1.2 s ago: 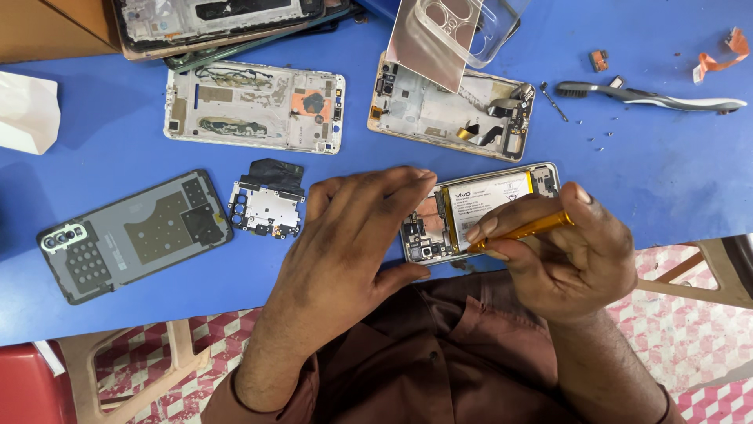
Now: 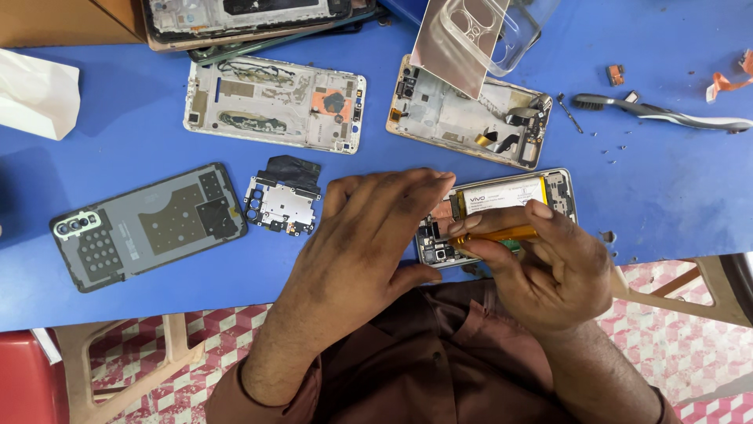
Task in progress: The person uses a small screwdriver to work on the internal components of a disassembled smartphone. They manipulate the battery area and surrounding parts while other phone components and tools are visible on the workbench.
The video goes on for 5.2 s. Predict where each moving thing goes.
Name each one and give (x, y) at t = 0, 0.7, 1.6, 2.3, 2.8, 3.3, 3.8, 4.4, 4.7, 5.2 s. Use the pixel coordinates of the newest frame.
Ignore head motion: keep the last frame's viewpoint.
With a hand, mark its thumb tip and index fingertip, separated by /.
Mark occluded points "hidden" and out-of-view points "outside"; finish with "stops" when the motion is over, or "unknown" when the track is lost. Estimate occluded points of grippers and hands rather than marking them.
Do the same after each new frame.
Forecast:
small orange screwdriver: (499, 233) (499, 234) (451, 248) (456, 243) (456, 247) (456, 241) (451, 246) (450, 247) (450, 247) (457, 244)
left hand: (437, 286)/(444, 177) (436, 287)/(444, 176) (428, 282)/(428, 163) (430, 285)/(422, 156) (432, 288)/(421, 159) (431, 292)/(418, 161) (428, 289)/(416, 162) (428, 290)/(412, 158) stops
right hand: (477, 248)/(537, 203) (476, 244)/(538, 203) (444, 244)/(466, 217) (435, 251)/(470, 219) (446, 255)/(462, 223) (433, 256)/(455, 220) (428, 252)/(437, 229) (444, 253)/(439, 244) (431, 246)/(443, 219) (443, 250)/(457, 223)

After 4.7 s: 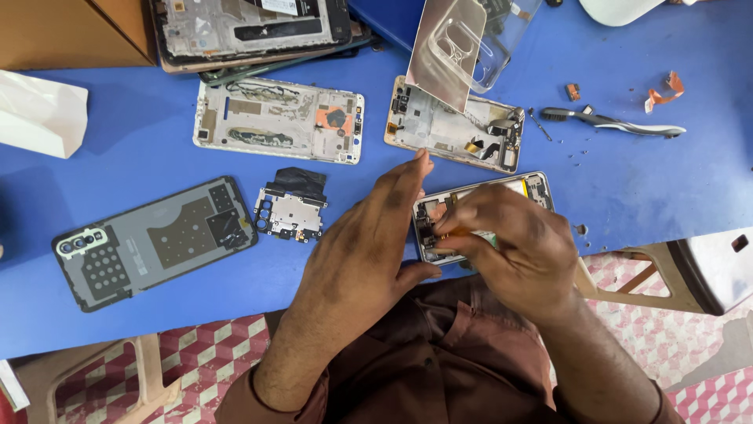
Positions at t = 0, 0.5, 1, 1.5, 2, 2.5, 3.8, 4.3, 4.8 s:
right hand: (441, 237)/(457, 207) (452, 240)/(467, 211) (452, 248)/(454, 230) (441, 251)/(452, 227) (460, 238)/(462, 208) (447, 248)/(457, 223) (456, 242)/(454, 233) (458, 240)/(462, 221) (462, 231)/(467, 195)

